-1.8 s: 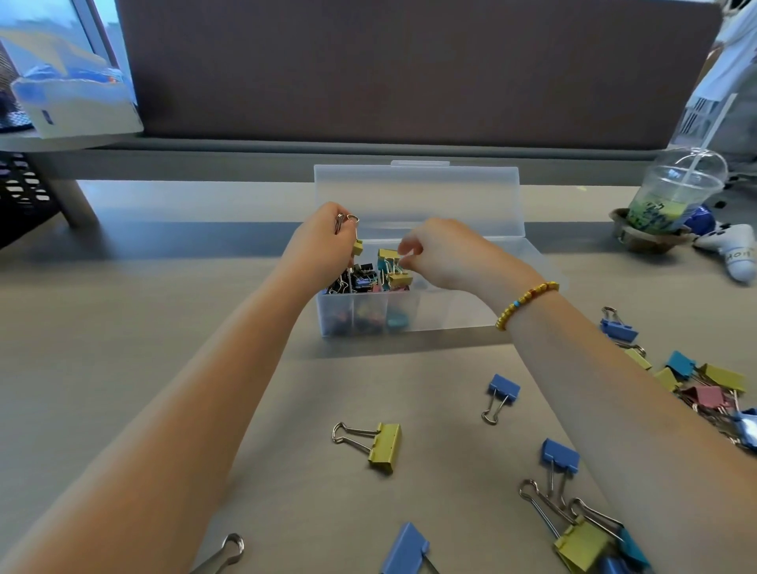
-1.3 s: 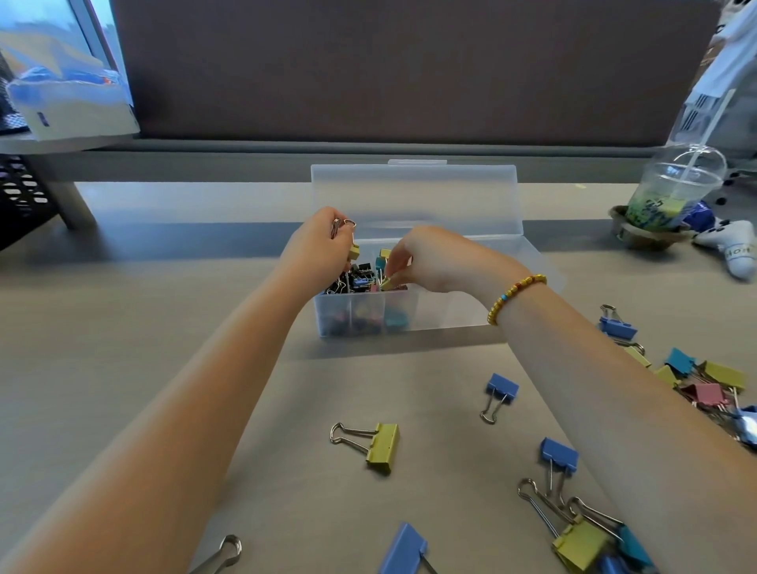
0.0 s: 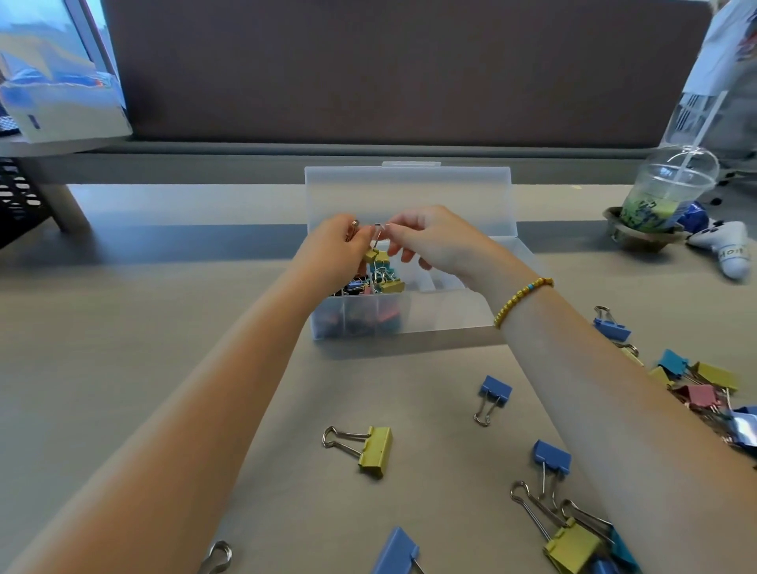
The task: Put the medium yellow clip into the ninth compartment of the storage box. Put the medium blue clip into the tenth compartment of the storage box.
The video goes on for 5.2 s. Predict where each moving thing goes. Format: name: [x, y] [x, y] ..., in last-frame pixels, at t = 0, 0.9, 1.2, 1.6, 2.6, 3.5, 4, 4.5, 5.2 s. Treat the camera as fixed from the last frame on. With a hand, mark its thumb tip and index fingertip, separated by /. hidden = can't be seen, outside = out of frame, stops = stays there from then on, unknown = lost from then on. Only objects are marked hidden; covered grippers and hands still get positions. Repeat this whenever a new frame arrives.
medium yellow binder clip: [376, 254] [387, 274] [403, 283] [398, 283] [385, 282] stops
medium blue binder clip: [496, 391] [496, 391] [496, 391] [496, 391] [496, 391] [496, 391] [496, 391] [496, 391] [496, 415]
medium blue binder clip: hidden hidden hidden hidden hidden hidden [492, 386] [503, 369] [467, 335]
medium teal binder clip: hidden hidden hidden hidden hidden [568, 386] [572, 374] [576, 362] [565, 432]
left hand: [373, 219]/[367, 238] [377, 265]/[370, 272] [376, 273]/[381, 275] [384, 280]/[386, 278] [368, 265]/[373, 269] [417, 230]/[436, 241] [498, 398]/[468, 377] [495, 371]/[500, 395] [487, 330]/[495, 363]
right hand: [384, 222]/[380, 237] [394, 254]/[392, 267] [390, 243]/[397, 258] [387, 282]/[396, 278] [377, 275]/[390, 280] [481, 236]/[465, 241] [540, 378]/[539, 354] [556, 354]/[537, 354] [525, 470]/[506, 441]

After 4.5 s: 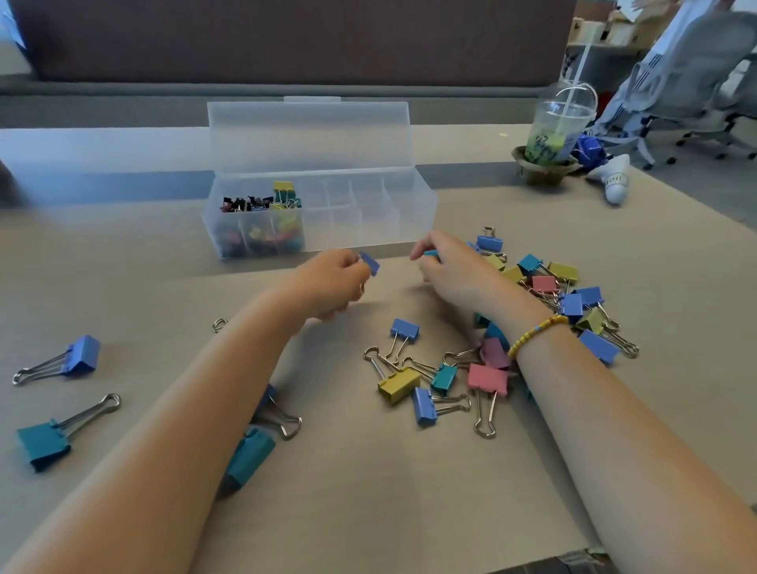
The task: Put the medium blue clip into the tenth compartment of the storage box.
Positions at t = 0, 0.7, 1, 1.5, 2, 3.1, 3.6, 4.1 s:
medium blue binder clip: [405, 330] [398, 325] [382, 272] [351, 174] [340, 192] [315, 210] stops
medium blue binder clip: [369, 263] [332, 232] [328, 216] [234, 128] [266, 179] [261, 188] [261, 174] [272, 194]
medium teal binder clip: [431, 254] [410, 304] hidden hidden hidden hidden hidden [314, 160]
left hand: [366, 267]/[364, 283] [353, 230]/[353, 252] [344, 218]/[359, 222] [255, 114]/[262, 136] [279, 183]/[272, 189] [289, 193]/[291, 194] [284, 174]/[282, 181] [285, 204]/[281, 200]
right hand: [422, 253]/[409, 257] [383, 340]/[372, 322] [386, 284]/[385, 288] [326, 134]/[314, 157] [309, 157]/[313, 174] [323, 190]/[325, 194] [325, 181]/[314, 178] [309, 164]/[312, 165]

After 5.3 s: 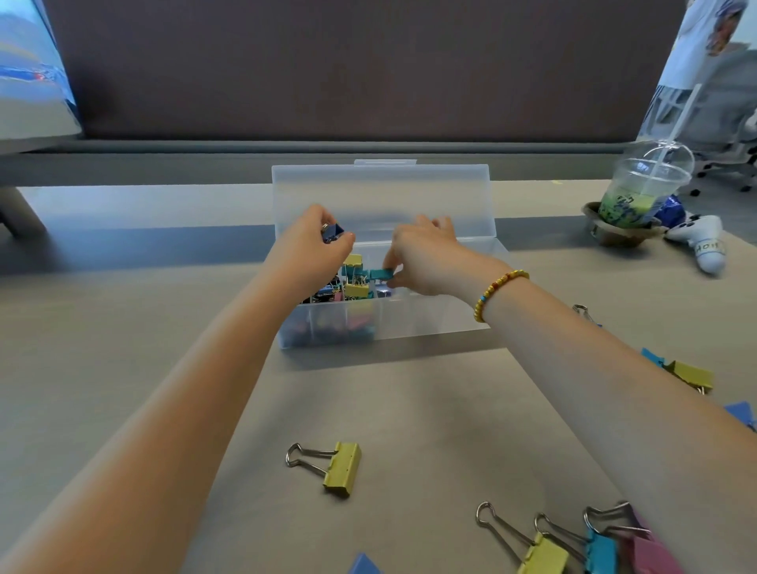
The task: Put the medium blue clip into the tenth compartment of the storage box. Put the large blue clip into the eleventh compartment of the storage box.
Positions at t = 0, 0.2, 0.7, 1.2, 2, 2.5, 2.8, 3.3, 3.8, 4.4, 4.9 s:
medium blue binder clip: [331, 232] [329, 225] [331, 222] [338, 225] [377, 252] [385, 288] [382, 284] hidden hidden hidden hidden
medium teal binder clip: [381, 275] [386, 280] [387, 286] [387, 292] [387, 292] [387, 292] [387, 292] [387, 292] hidden hidden hidden
medium pink binder clip: hidden hidden hidden hidden hidden hidden [367, 241] [393, 284] hidden hidden hidden
large yellow binder clip: [543, 556] [543, 556] [543, 556] [543, 556] [543, 556] [543, 556] [543, 556] [543, 556] [543, 556] [493, 534] hidden
medium blue binder clip: outside outside outside outside outside outside outside outside outside outside [531, 535]
left hand: [351, 226]/[342, 228] [350, 217]/[341, 226] [351, 217]/[345, 228] [355, 222]/[347, 235] [385, 209]/[387, 230] [342, 222]/[338, 225] [364, 195]/[379, 212] [350, 222]/[358, 231] [411, 272]/[427, 281] [548, 508]/[507, 412] [559, 507]/[516, 444]
right hand: [380, 273]/[382, 273] [390, 272]/[384, 267] [391, 279]/[386, 273] [386, 274]/[384, 270] [372, 235]/[365, 241] [372, 285]/[375, 284] [376, 222]/[362, 235] [378, 263]/[391, 278] [444, 264]/[416, 265] [571, 441]/[544, 420] [569, 473]/[541, 430]

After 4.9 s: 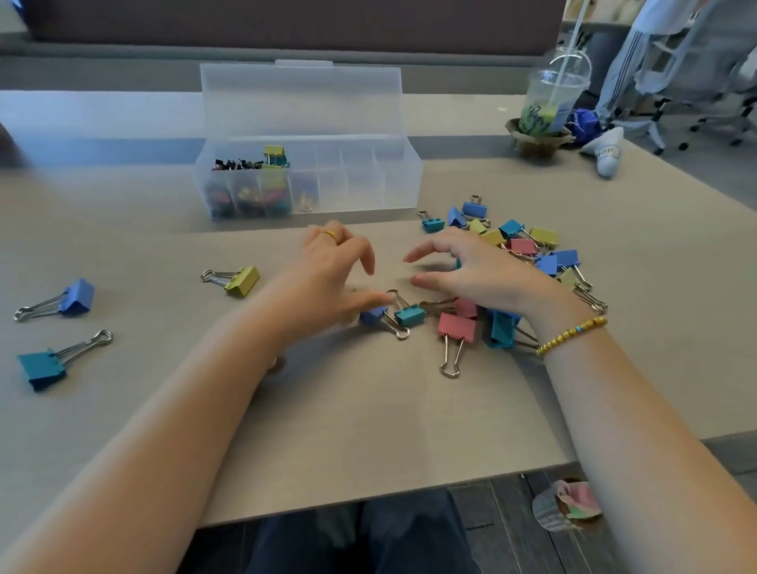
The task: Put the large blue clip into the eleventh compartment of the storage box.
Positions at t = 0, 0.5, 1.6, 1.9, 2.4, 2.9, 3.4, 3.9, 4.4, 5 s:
medium teal binder clip: [409, 316] [394, 298] [469, 225] hidden hidden hidden hidden hidden hidden hidden
medium teal binder clip: [433, 225] [433, 225] [433, 225] [433, 225] [433, 225] [433, 225] [433, 225] [433, 225] [421, 228] [367, 135]
medium teal binder clip: hidden hidden hidden hidden hidden [404, 260] [396, 257] [365, 203] [332, 130] [272, 111]
teal binder clip: hidden hidden hidden [464, 244] [464, 244] [417, 243] [402, 250] stops
left hand: [394, 296]/[375, 263] [389, 316]/[377, 292] [394, 170]/[405, 194] [451, 296]/[442, 284] [465, 272]/[470, 251] [413, 269]/[424, 245] [415, 267]/[402, 249] [368, 184]/[369, 208] [328, 117]/[346, 132] [263, 84]/[283, 113]
right hand: [405, 275]/[397, 255] [392, 298]/[381, 274] [460, 193]/[442, 193] [482, 222]/[477, 233] [488, 250]/[483, 253] [458, 212]/[444, 216] [421, 213]/[437, 208] [419, 209]/[423, 215] [404, 225]/[417, 221] [369, 110]/[367, 126]

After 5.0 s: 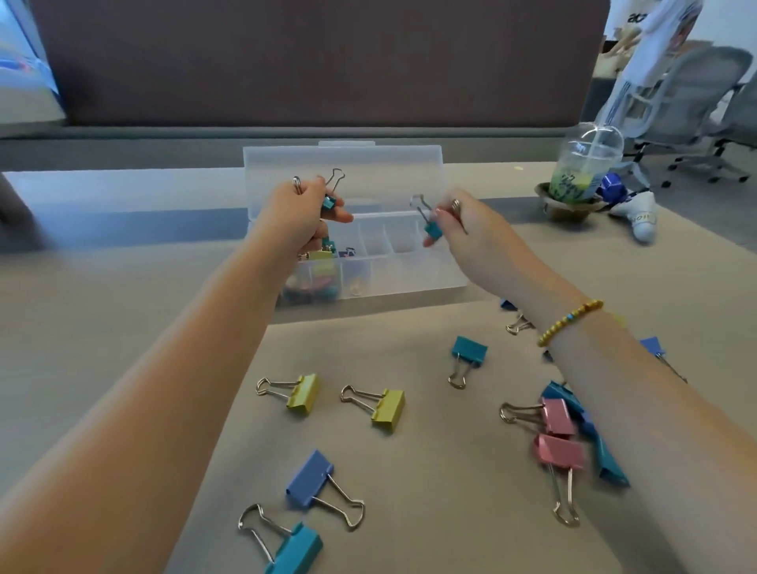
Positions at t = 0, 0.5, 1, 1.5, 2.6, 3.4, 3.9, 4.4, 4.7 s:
medium blue binder clip: hidden hidden hidden hidden hidden hidden [309, 214] [320, 216] [342, 225]
medium teal binder clip: [433, 230] [361, 213] [355, 231] [350, 249] [350, 249] hidden hidden hidden hidden
medium teal binder clip: [328, 202] [309, 195] [307, 199] [307, 204] [325, 211] [352, 267] [352, 270] [352, 280] [352, 280]
left hand: [319, 177]/[340, 204] [302, 172]/[324, 196] [301, 177]/[323, 200] [296, 184]/[321, 204] [325, 202]/[326, 202] [313, 201]/[331, 225] [322, 216]/[313, 204] [332, 215]/[329, 203] [343, 206]/[330, 193]
right hand: [436, 205]/[431, 219] [356, 217]/[355, 211] [341, 225]/[344, 216] [349, 187]/[362, 211] [344, 179]/[339, 198] [348, 254]/[352, 258] [347, 253]/[346, 256] [336, 196]/[340, 216] [346, 195]/[347, 202]

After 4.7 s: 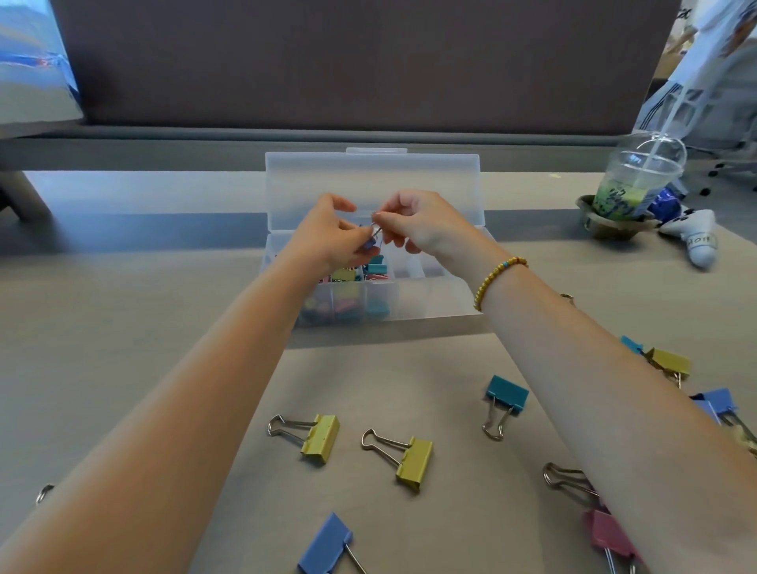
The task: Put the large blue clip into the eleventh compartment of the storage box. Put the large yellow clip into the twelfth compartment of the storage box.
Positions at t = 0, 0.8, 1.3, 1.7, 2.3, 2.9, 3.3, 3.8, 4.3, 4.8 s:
medium yellow binder clip: hidden [565, 346] [565, 346] [531, 363] [568, 319] [574, 347] [579, 366] [577, 400] hidden hidden
pink binder clip: [612, 491] [612, 491] [612, 491] [612, 491] [612, 491] [612, 491] [612, 491] [595, 496] [568, 456] [568, 456]
medium blue binder clip: hidden hidden hidden hidden hidden [709, 401] [713, 402] [719, 403] [725, 404] [694, 403]
left hand: [371, 223]/[357, 206] [495, 277]/[502, 272] [586, 363]/[561, 343] [541, 374]/[518, 353] [597, 341]/[580, 324] [572, 343]/[564, 336] [631, 414]/[599, 395] [640, 497]/[591, 427] [645, 413]/[641, 398] [640, 389]/[631, 373]
right hand: [375, 210]/[376, 217] [545, 280]/[539, 293] [629, 335]/[600, 330] [573, 322]/[565, 318] [648, 349]/[620, 334] [701, 341]/[659, 310] [669, 381]/[661, 359] [638, 428]/[637, 356] [686, 400]/[670, 386] [745, 394]/[709, 376]

